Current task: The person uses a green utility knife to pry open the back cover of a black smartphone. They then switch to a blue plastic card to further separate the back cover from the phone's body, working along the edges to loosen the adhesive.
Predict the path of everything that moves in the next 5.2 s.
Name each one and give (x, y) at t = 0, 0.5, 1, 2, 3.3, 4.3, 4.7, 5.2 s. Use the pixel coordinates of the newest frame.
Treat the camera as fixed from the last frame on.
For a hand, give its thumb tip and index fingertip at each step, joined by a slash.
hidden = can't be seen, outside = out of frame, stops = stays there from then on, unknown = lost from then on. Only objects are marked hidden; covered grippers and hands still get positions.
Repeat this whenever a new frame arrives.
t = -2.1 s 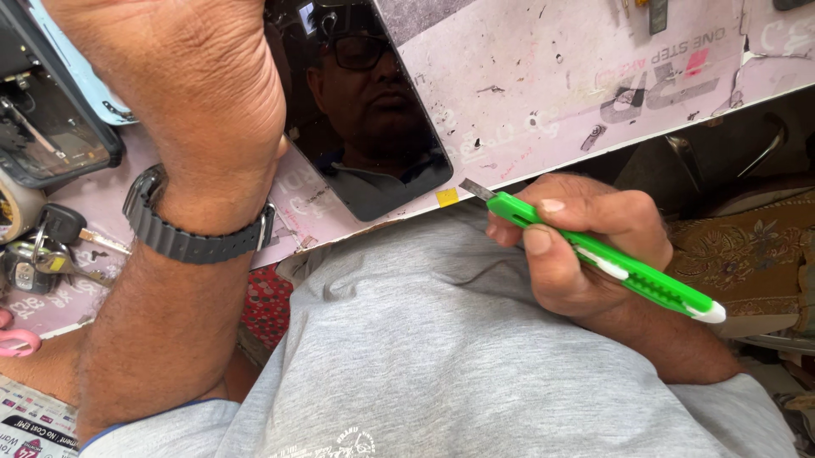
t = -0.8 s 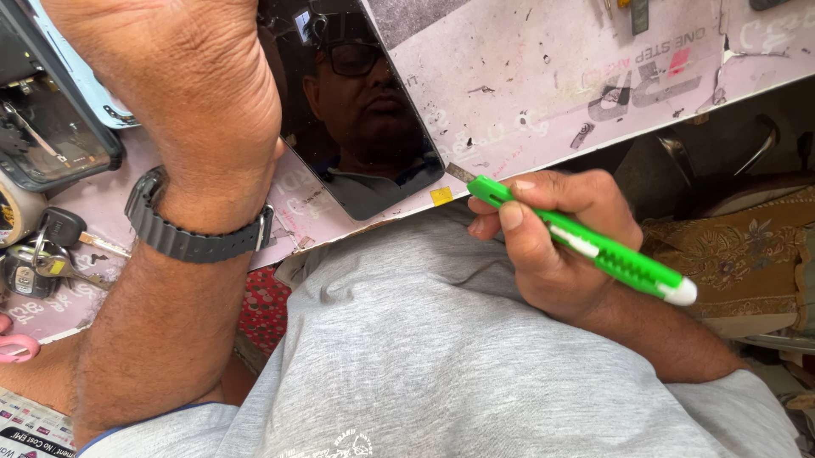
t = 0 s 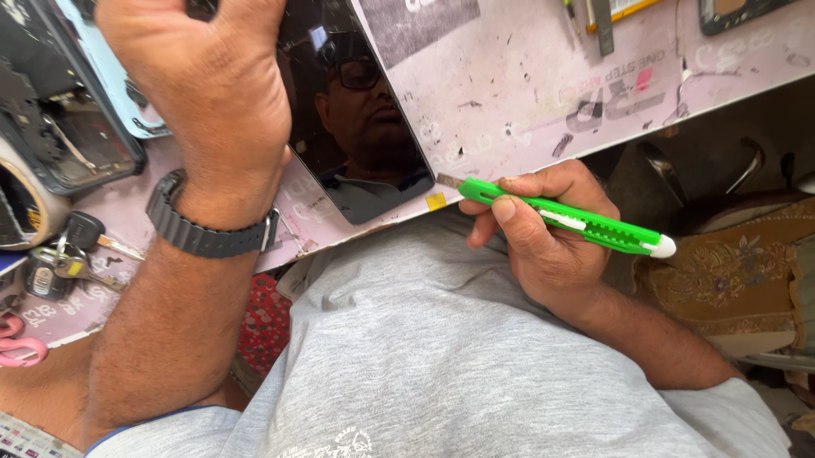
black smartphone with cracked screen: (341, 92) (341, 96) (342, 96) (322, 104) (344, 147) (342, 80) (335, 81) (334, 88)
green utility knife: (560, 216) (559, 216) (549, 244) (533, 181) (542, 145) (551, 122) (542, 144) (539, 153)
left hand: outside/(260, 1) outside outside/(242, 3) outside outside/(297, 4) outside (271, 15)/outside (292, 41)/outside
right hand: (511, 207)/(512, 197) (512, 205)/(514, 194) (499, 209)/(508, 194) (445, 139)/(481, 117) (469, 108)/(478, 72) (433, 123)/(471, 52) (428, 134)/(463, 71) (425, 145)/(456, 83)

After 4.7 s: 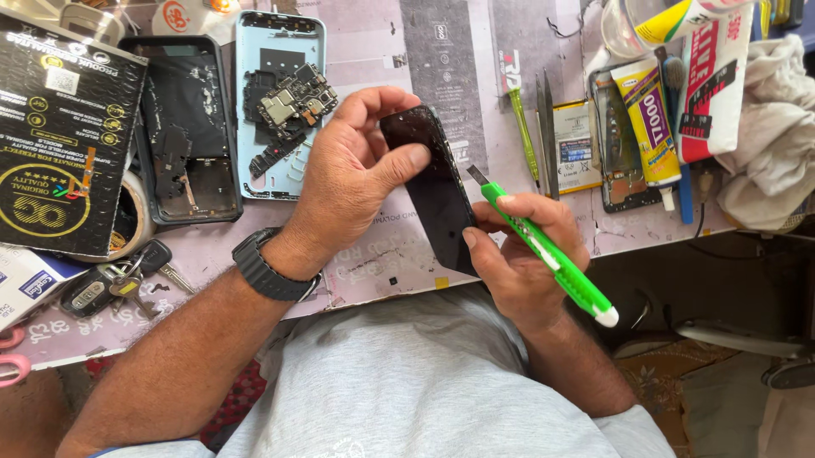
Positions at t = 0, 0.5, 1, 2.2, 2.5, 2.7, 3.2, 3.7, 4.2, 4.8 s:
black smartphone with cracked screen: (436, 191) (433, 195) (430, 192) (379, 193) (378, 192) (385, 193) (382, 196) (382, 197) (380, 197) (419, 178)
green utility knife: (544, 249) (543, 253) (540, 256) (478, 189) stops
left hand: (426, 153)/(416, 101) (434, 167)/(424, 112) (428, 166)/(392, 81) (325, 113)/(388, 81) (302, 104)/(393, 93) (321, 115)/(403, 126) (284, 132)/(397, 149) (288, 136)/(399, 148) (288, 124)/(397, 141) (377, 145)/(384, 117)
right hand: (472, 234)/(509, 202) (470, 240)/(506, 206) (464, 243)/(503, 208) (496, 186)/(479, 164) (423, 269)/(443, 231) (412, 287)/(424, 243) (456, 250)/(464, 232) (408, 286)/(418, 263) (398, 284)/(408, 256) (438, 249)/(449, 226)

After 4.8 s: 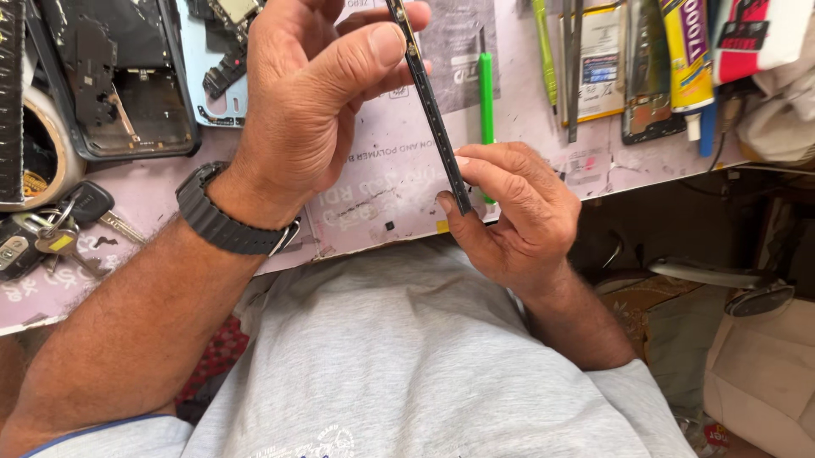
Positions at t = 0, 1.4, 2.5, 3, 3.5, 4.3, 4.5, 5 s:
black smartphone with cracked screen: (428, 95) (428, 94) (437, 78) (435, 68) (435, 82) (450, 73) stops
left hand: (378, 39)/(386, 0) (401, 61)/(388, 14) (413, 46)/outside (396, 51)/outside (372, 58)/outside (383, 57)/outside (379, 58)/outside (382, 65)/outside
right hand: (440, 191)/(459, 162) (435, 181)/(449, 156) (451, 176)/(471, 152) (511, 170)/(550, 103) (461, 124)/(488, 49) (470, 127)/(513, 56) (468, 128)/(512, 58) (467, 132)/(510, 66)

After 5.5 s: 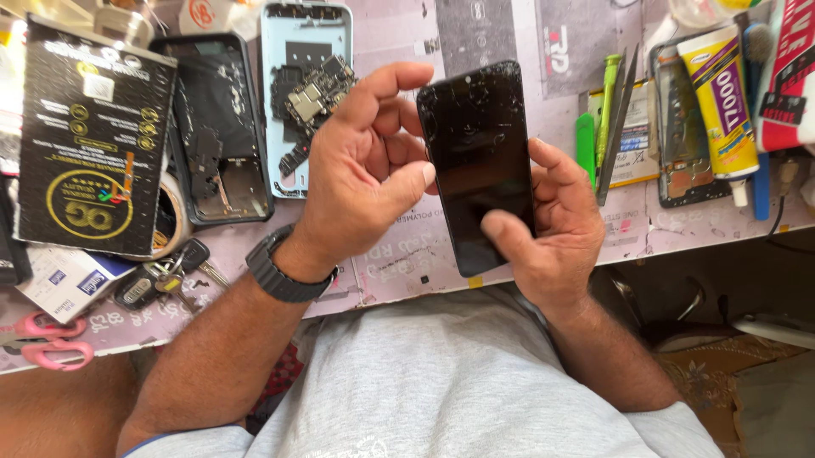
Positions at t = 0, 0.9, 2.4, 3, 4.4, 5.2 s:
black smartphone with cracked screen: (478, 167) (442, 209) (444, 220) (441, 226) (454, 253) (460, 273)
left hand: (425, 169)/(421, 82) (378, 191)/(375, 200) (405, 218)/(354, 213) (399, 215)/(352, 217) (397, 265)/(359, 273) (415, 294)/(369, 284)
right hand: (488, 217)/(530, 148) (452, 303)/(458, 159) (459, 303)/(465, 170) (458, 308)/(464, 175) (499, 327)/(459, 200) (514, 341)/(456, 221)

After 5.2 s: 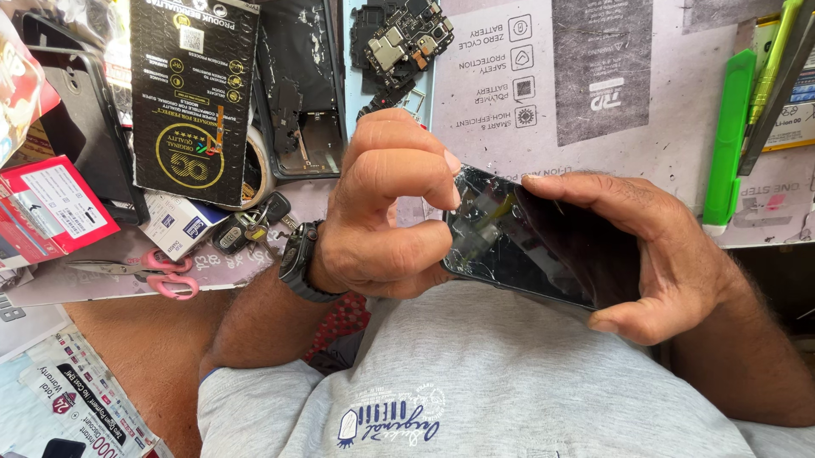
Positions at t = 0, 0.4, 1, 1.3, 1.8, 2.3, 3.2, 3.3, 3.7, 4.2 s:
black smartphone with cracked screen: (541, 242) (544, 251) (540, 255) (536, 230) (529, 204) (527, 200) (523, 203) stops
left hand: (489, 260)/(440, 244) (486, 274)/(444, 255) (497, 285)/(447, 239) (496, 262)/(442, 228) (459, 195)/(447, 222) (457, 192)/(449, 213) (449, 184)/(444, 211) (451, 182)/(446, 209) (440, 187)/(439, 210) (430, 188)/(433, 208)
right hand: (597, 323)/(543, 185) (606, 328)/(541, 196) (608, 332)/(537, 201) (592, 318)/(541, 180) (565, 299)/(545, 156) (555, 297)/(550, 152) (546, 292)/(548, 152) (545, 293)/(546, 152) (543, 294)/(547, 152) (538, 291)/(555, 151)

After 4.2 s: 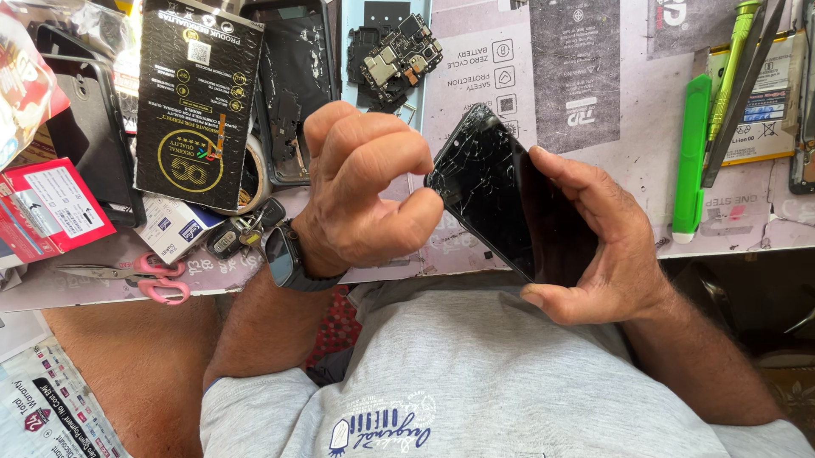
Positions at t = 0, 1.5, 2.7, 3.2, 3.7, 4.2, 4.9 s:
black smartphone with cracked screen: (511, 201) (516, 190) (519, 191) (518, 193) (517, 189) (516, 187) (522, 185)
left hand: (426, 191)/(429, 208) (462, 183)/(442, 186) (478, 192)/(447, 184) (478, 191)/(447, 183) (475, 189)/(453, 180) (473, 191)/(464, 195) (451, 202)/(463, 206)
right hand: (528, 291)/(543, 158) (532, 276)/(547, 143) (535, 274)/(543, 145) (538, 274)/(542, 145) (536, 269)/(542, 141) (532, 272)/(541, 142) (533, 269)/(547, 138)

